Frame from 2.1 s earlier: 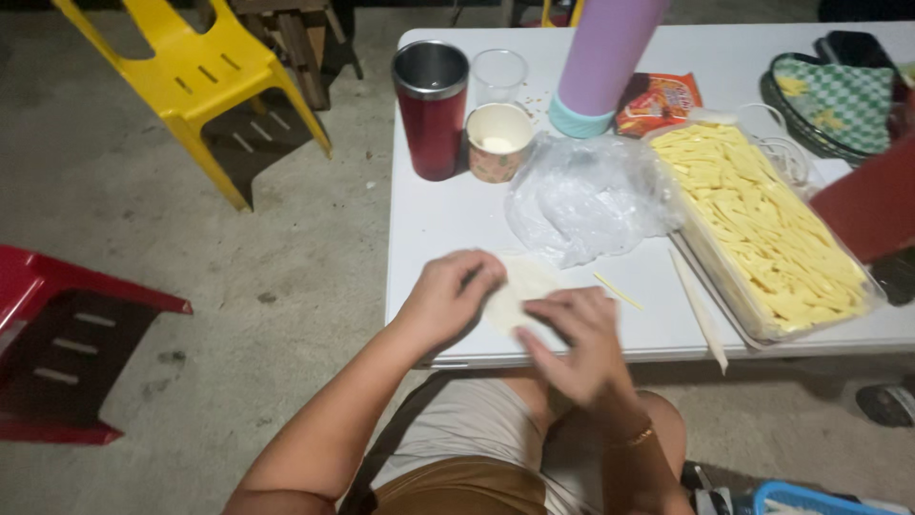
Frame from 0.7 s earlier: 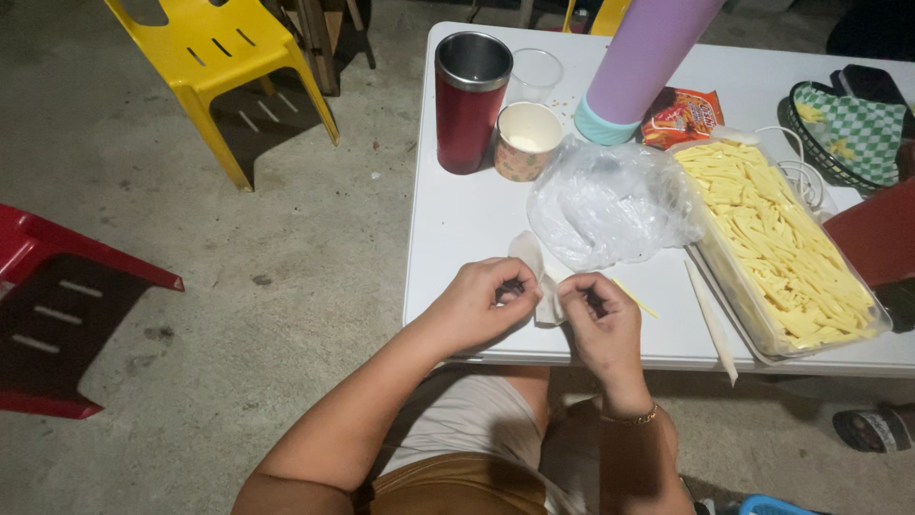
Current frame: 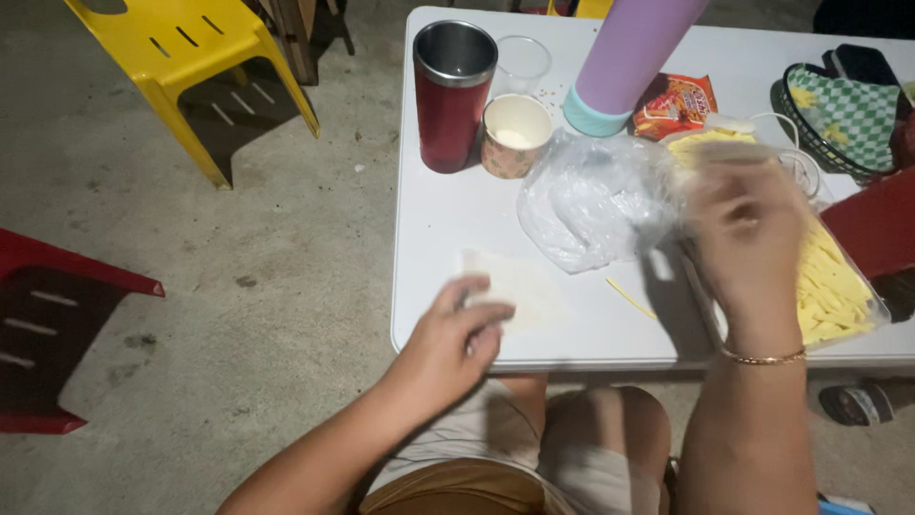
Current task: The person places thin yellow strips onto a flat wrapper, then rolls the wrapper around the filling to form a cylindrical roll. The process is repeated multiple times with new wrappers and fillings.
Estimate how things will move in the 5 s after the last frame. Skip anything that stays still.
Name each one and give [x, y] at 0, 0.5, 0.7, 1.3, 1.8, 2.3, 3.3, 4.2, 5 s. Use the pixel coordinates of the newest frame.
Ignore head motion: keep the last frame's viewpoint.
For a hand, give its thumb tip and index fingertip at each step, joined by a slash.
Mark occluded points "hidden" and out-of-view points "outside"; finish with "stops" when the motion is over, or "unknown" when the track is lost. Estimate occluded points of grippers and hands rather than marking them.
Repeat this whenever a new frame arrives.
thin white wrapper: [512, 290] [508, 318] [508, 318] [506, 316] [516, 322] [520, 315] [513, 323] [513, 317] [512, 314]
thin white wrapper: [683, 183] [623, 213] stops
thin yellow cheese strip: [631, 299] [624, 294] [556, 313] [524, 344] hidden hidden hidden hidden hidden
left hand: [494, 335]/[506, 311] [489, 379]/[503, 353] [499, 384]/[507, 363] [489, 363]/[509, 339] [500, 337]/[526, 297] [505, 353]/[503, 340] [499, 335]/[485, 325] [528, 370]/[518, 310] [524, 376]/[519, 319]
right hand: [712, 200]/[730, 184] [628, 298]/[636, 299] [576, 318]/[580, 315] [531, 375]/[532, 336] [516, 354]/[516, 337] [524, 357]/[525, 341] [527, 359]/[521, 343] [464, 163]/[497, 147] [517, 363]/[510, 294]

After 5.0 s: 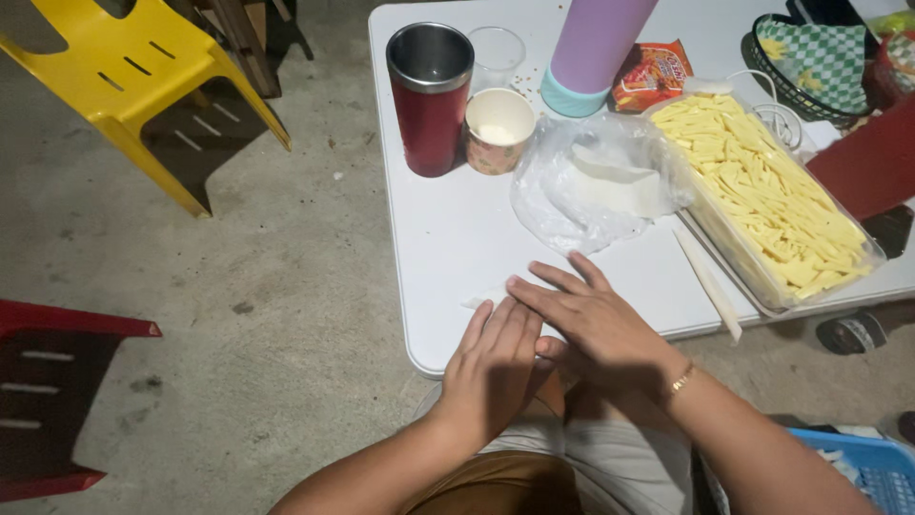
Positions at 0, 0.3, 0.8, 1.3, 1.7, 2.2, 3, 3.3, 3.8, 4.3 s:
thin white wrapper: [526, 305] [534, 309] [536, 307] [534, 295] [534, 276] [558, 345] [780, 360] [858, 355] [798, 307] [766, 273]
slim white rolled stick: [708, 283] [708, 283] [708, 283] [708, 283] [708, 283] [708, 283] [734, 308] [754, 306] [766, 303] [760, 289]
left hand: [546, 364]/[533, 309] [538, 357]/[536, 312] [508, 326]/[527, 306] [507, 314]/[524, 282] [519, 295]/[526, 243] [503, 375]/[543, 313] [674, 279]/[686, 267] [722, 295]/[731, 294] [727, 296]/[728, 292] [722, 292]/[746, 282]
right hand: [537, 353]/[519, 284] [562, 342]/[552, 275] [550, 324]/[545, 308] [549, 326]/[543, 284] [546, 299]/[543, 249] [567, 348]/[564, 334] [794, 386]/[797, 374] [885, 406]/[893, 400] [828, 351]/[837, 342] [803, 325]/[809, 316]

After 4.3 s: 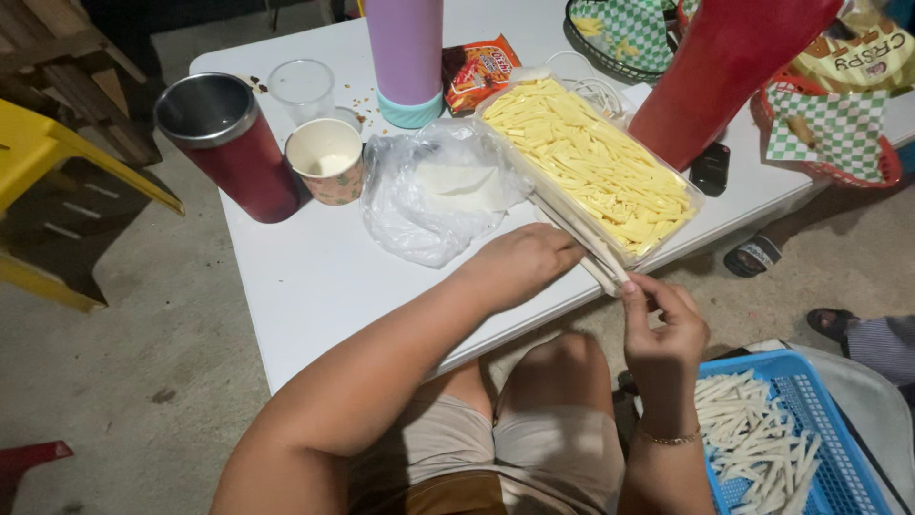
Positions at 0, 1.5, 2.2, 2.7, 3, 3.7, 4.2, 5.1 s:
thin white wrapper: [590, 243] hidden [572, 262] stops
thin white wrapper: [462, 186] [517, 251] [431, 323] [413, 330] stops
slim white rolled stick: [586, 260] hidden [556, 265] stops
left hand: [559, 270]/[579, 255] [521, 213]/[522, 206] [411, 292]/[404, 276] [408, 396]/[406, 359] [396, 389]/[398, 365] [434, 429]/[434, 409] [534, 353]/[533, 358] [521, 284]/[520, 286]
right hand: [628, 284]/[631, 275] [507, 281]/[551, 207] [531, 284]/[531, 274] [588, 158]/[594, 145] [575, 121]/[576, 106] [560, 116]/[566, 110] [560, 123]/[563, 104] [566, 122]/[569, 103]

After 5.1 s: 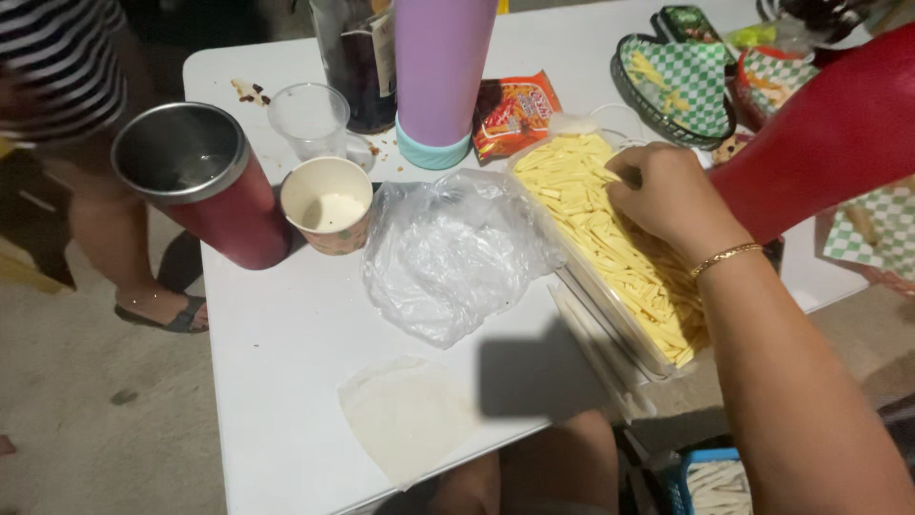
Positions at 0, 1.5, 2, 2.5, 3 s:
thin white wrapper: [409, 415] [409, 415] [409, 415] [390, 419] [401, 423]
small bunch of yellow cheese strips: hidden [493, 340] [479, 349] [471, 369] [471, 369]
thin yellow cheese strip: hidden hidden hidden [392, 467] [406, 479]
left hand: [530, 340]/[529, 341] outside/[384, 488] outside/[378, 490] outside/[374, 493] [384, 500]/[385, 485]
right hand: [613, 187]/[617, 164] [499, 357]/[500, 326] [501, 362]/[500, 336] [406, 483]/[391, 456] [428, 484]/[418, 464]

